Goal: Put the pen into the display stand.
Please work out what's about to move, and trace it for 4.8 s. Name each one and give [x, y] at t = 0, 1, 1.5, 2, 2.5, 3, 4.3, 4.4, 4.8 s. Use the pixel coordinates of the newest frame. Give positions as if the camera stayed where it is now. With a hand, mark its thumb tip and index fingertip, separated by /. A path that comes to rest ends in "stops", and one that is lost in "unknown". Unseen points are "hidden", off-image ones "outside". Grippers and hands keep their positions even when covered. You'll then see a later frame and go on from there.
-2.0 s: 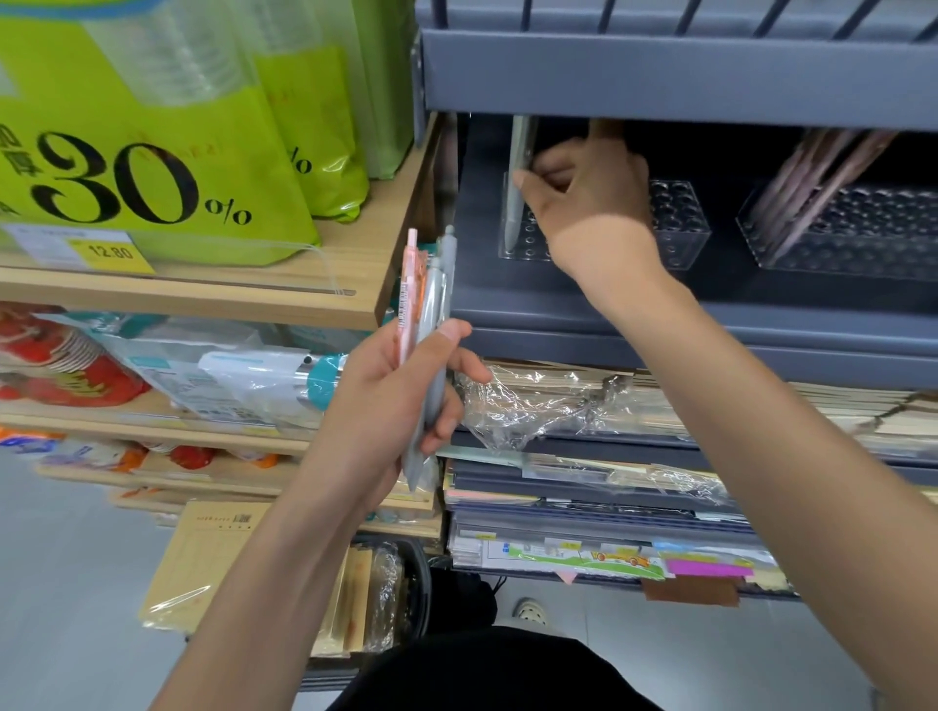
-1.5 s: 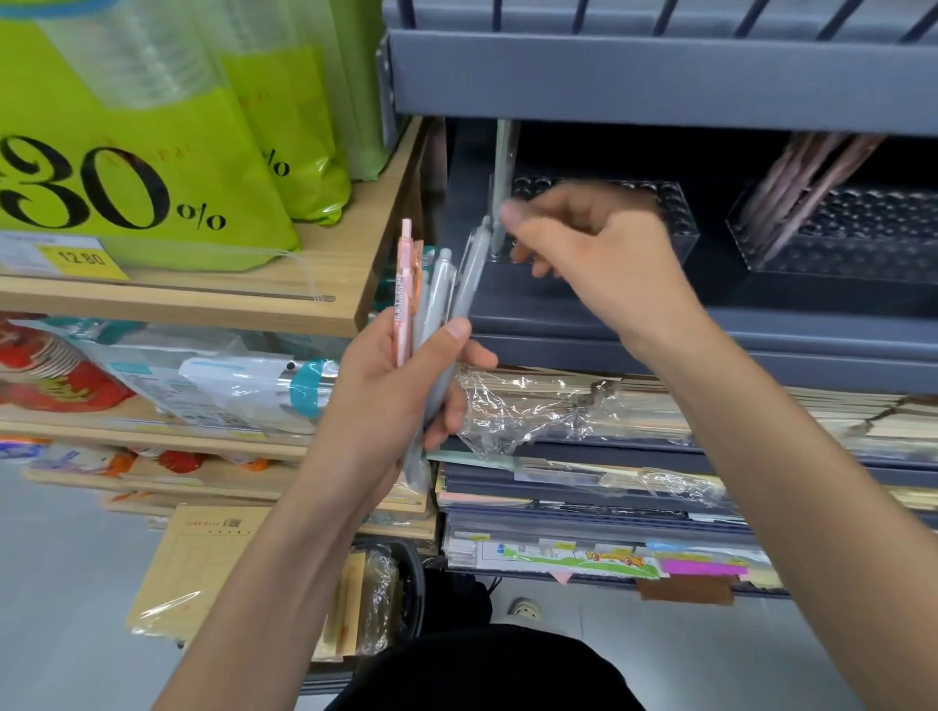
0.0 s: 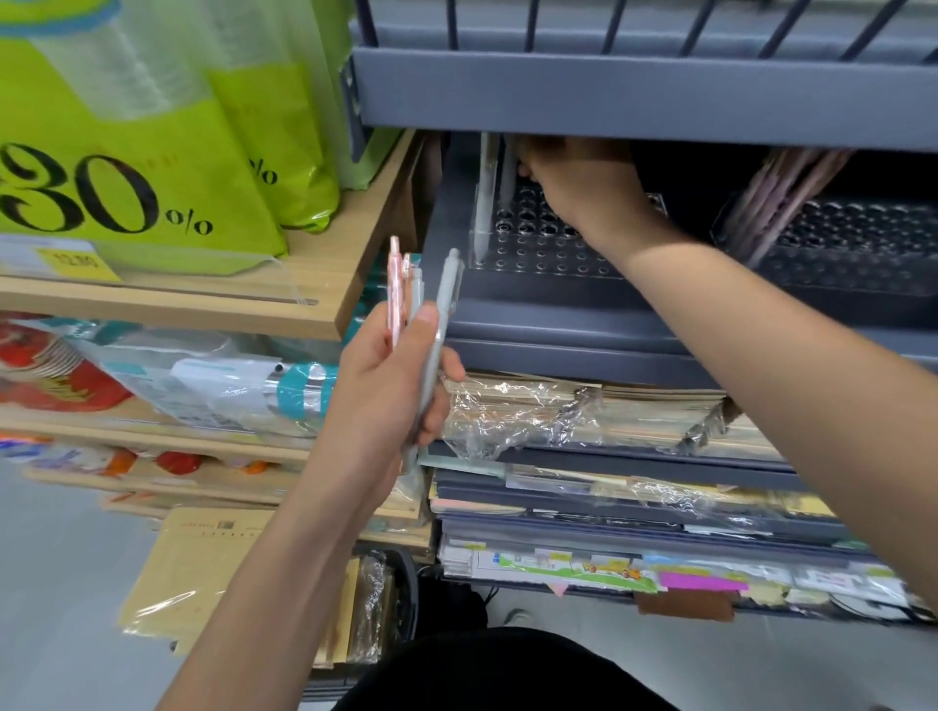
gray pen: [440, 330] [573, 172] [512, 176] [506, 183] [506, 176] [506, 176] hidden hidden hidden
gray pen: [415, 293] [445, 337] [438, 329] [423, 320] [464, 308] [542, 219] [509, 180] stops
pink pen: [394, 293] [428, 290] [421, 290] [401, 287] [443, 280] [453, 259] [470, 257] [490, 254] [746, 250]
left hand: [428, 301]/[439, 320] [449, 318]/[464, 318] [429, 313]/[455, 310] [410, 319]/[429, 317] [448, 316]/[450, 334] [452, 299]/[478, 299] [440, 311]/[454, 289] [463, 310]/[477, 286] [608, 339]/[614, 323]
right hand: [522, 126]/[525, 146] [643, 143]/[634, 134] [538, 133]/[529, 159] [519, 123]/[534, 133] [465, 254]/[484, 260] [580, 178]/[581, 171] [485, 237]/[480, 262] [501, 244]/[494, 258] [785, 220]/[805, 206]

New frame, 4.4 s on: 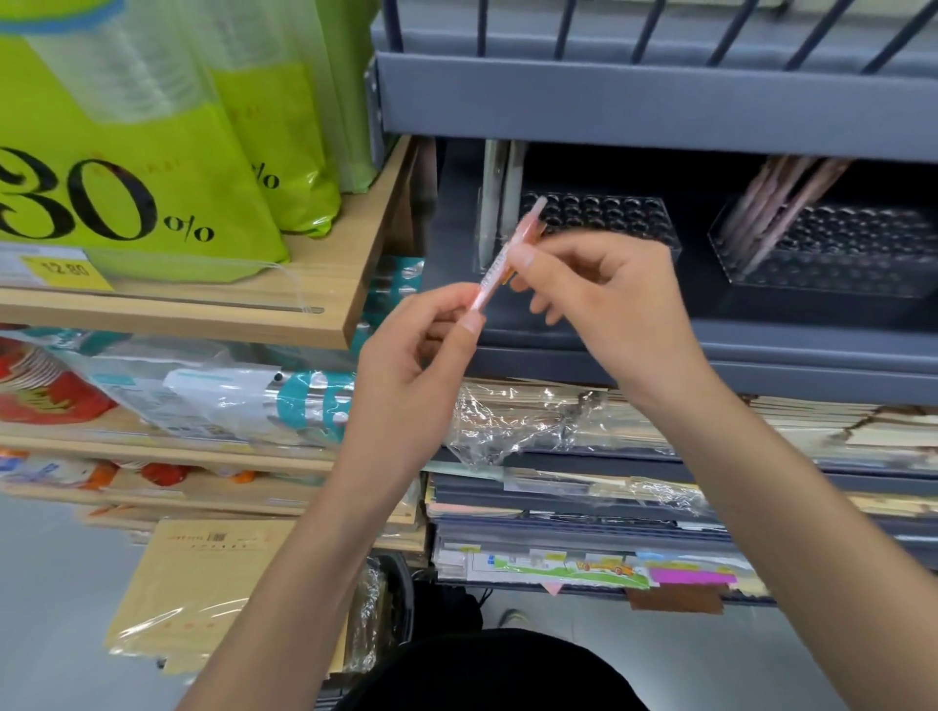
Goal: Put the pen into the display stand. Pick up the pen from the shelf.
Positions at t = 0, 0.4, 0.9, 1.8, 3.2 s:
pink pen: [503, 261] [755, 256] [916, 212] [787, 194] hidden
left hand: [474, 318]/[490, 294] [617, 345]/[621, 328] [727, 366]/[705, 322] [726, 364]/[703, 319] outside
right hand: [514, 252]/[506, 265] [793, 227]/[814, 213] outside [836, 148]/[836, 116] outside

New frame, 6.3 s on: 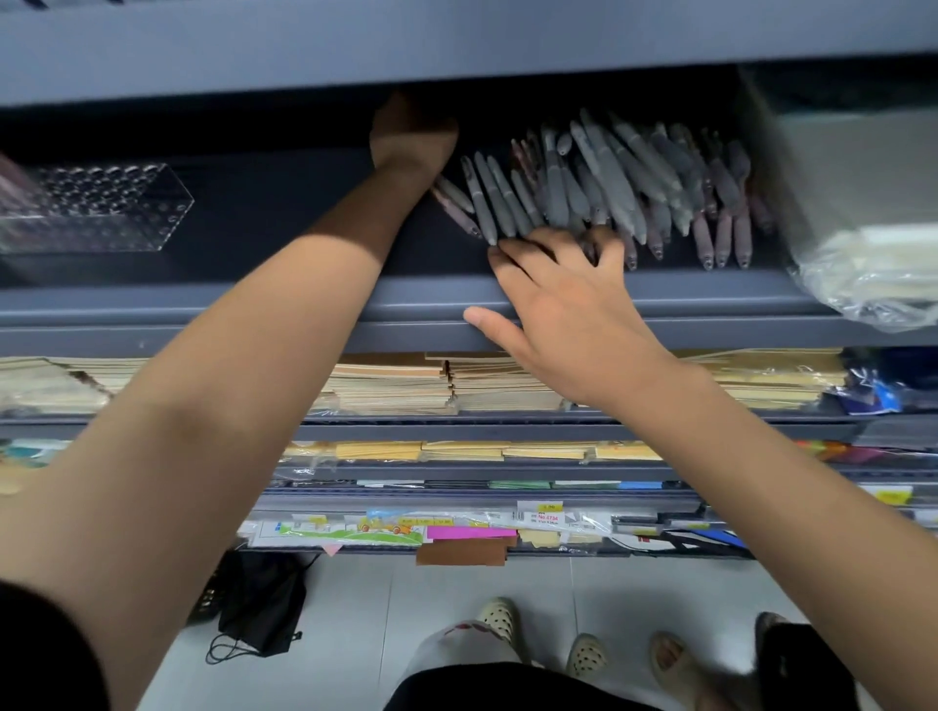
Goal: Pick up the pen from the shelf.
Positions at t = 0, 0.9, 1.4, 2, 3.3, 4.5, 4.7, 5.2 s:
bunch of gray and pink pens: [487, 198] [490, 207] [494, 204] [499, 193] [495, 187] [514, 200] [516, 201] [471, 197]
left hand: [435, 108]/[435, 104] [507, 136]/[501, 133] [543, 116]/[536, 102] [557, 103]/[546, 118] [509, 93]/[508, 73] [539, 195]/[532, 220] [542, 198]/[534, 227] [497, 198]/[472, 227]
right hand: [475, 305]/[509, 255] [581, 256]/[570, 254] [562, 237]/[591, 226] [574, 247]/[587, 202] [548, 240]/[577, 197] [606, 192]/[606, 196] [572, 214]/[596, 200] [562, 232]/[589, 216]

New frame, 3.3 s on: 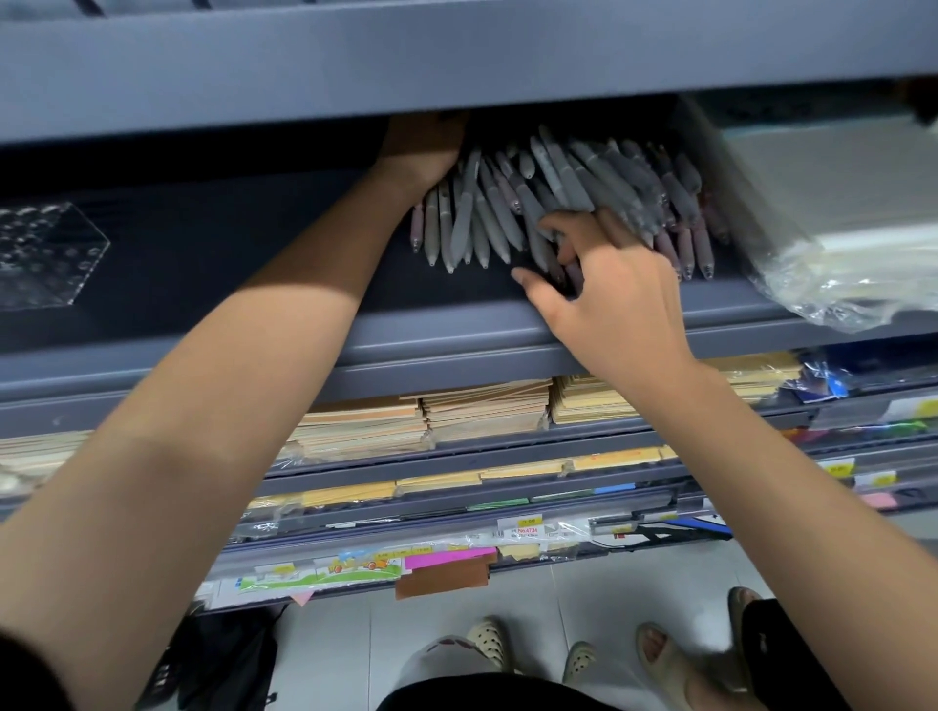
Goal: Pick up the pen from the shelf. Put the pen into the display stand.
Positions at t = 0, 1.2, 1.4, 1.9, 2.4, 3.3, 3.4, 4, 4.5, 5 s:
bunch of gray and pink pens: [459, 213] [490, 232] [493, 233] [442, 229] [396, 230] [369, 247] [369, 254] [370, 411] outside outside
gray pen: hidden hidden hidden [513, 218] [494, 213] [462, 218] [460, 209] [529, 251] [283, 613] outside
left hand: [459, 113]/[455, 92] [502, 216]/[498, 244] [506, 220]/[501, 251] [458, 222]/[435, 253] [412, 220]/[381, 243] [387, 222]/[381, 250] [388, 227]/[393, 252] [363, 324]/[356, 317] outside outside
right hand: [520, 265]/[544, 219] [575, 213]/[573, 217] [543, 238]/[564, 221] [533, 255]/[556, 237] [503, 239]/[525, 225] [475, 230]/[482, 204] [458, 229]/[486, 219] [512, 245]/[509, 265] [272, 654]/[292, 632] outside

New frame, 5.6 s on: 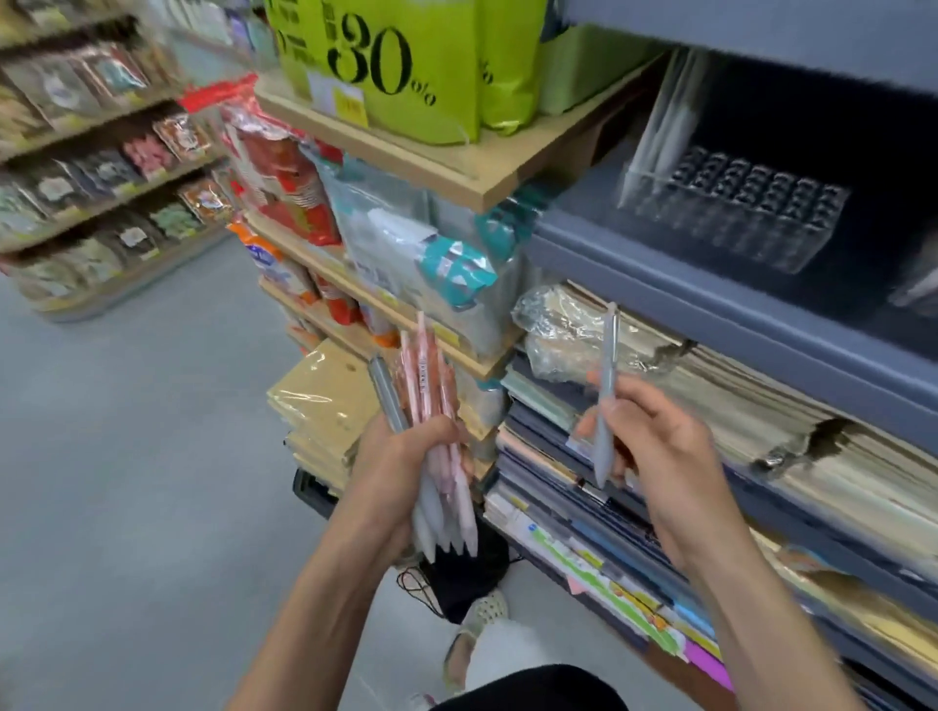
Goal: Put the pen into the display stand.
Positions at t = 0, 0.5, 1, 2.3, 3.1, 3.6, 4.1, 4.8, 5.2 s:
bunch of gray and pink pens: [428, 437] [484, 269] [514, 260] [510, 245] [536, 260] [562, 274] [577, 257] [667, 281] [679, 279]
gray pen: [607, 393] [709, 252] [743, 134] [667, 145] stops
pink pen: hidden hidden hidden [524, 254] [552, 279] [621, 270] [729, 232] outside outside
left hand: [464, 438]/[455, 426] [518, 285]/[522, 269] [547, 277]/[548, 259] [535, 254]/[544, 245] [568, 286]/[578, 268] [595, 283]/[611, 279] [608, 272]/[614, 261] [704, 295]/[713, 281] [719, 296]/[723, 285]
right hand: [604, 400]/[585, 377] [688, 262]/[679, 251] [758, 142]/[771, 124] [667, 143]/[680, 149] [602, 206]/[601, 218] [639, 229]/[636, 243] [840, 190]/[824, 191] outside outside

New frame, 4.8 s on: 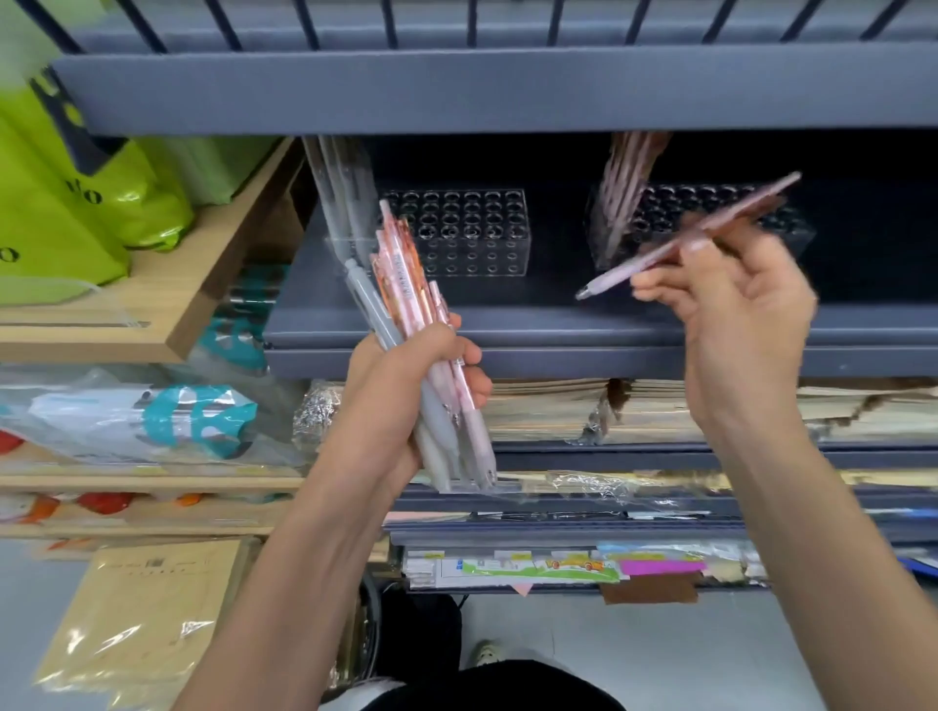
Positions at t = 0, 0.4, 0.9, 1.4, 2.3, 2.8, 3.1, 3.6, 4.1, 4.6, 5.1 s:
bunch of gray and pink pens: [421, 349] [430, 342] [421, 346] [423, 348] [439, 366] [470, 374] [473, 370] [444, 365] [445, 364] [428, 371] [409, 401]
pink pen: [689, 235] [738, 171] [656, 175] [646, 182] [662, 189] [662, 189] hidden hidden hidden hidden hidden
pink pen: hidden hidden [469, 382] [473, 384] [494, 399] [565, 300] [728, 202] [687, 172] [657, 189] stops
pink pen: hidden hidden hidden hidden hidden hidden hidden [445, 306] [448, 305] [440, 313] [445, 336]
left hand: [460, 350]/[461, 327] [472, 345]/[472, 326] [479, 351]/[472, 340] [488, 353]/[473, 335] [491, 373]/[490, 351] [520, 385]/[517, 367] [522, 380]/[517, 359] [498, 365]/[483, 359] [499, 341]/[470, 343] [490, 361]/[465, 357] [486, 388]/[461, 374]
right hand: [689, 232]/[682, 227] [756, 163]/[773, 161] [663, 171]/[660, 179] [658, 164]/[661, 175] [493, 317]/[498, 332] [568, 320]/[563, 293] [704, 233]/[723, 197] [703, 164]/[708, 165] [670, 188]/[665, 179] [706, 178]/[682, 163] [440, 287]/[453, 282]

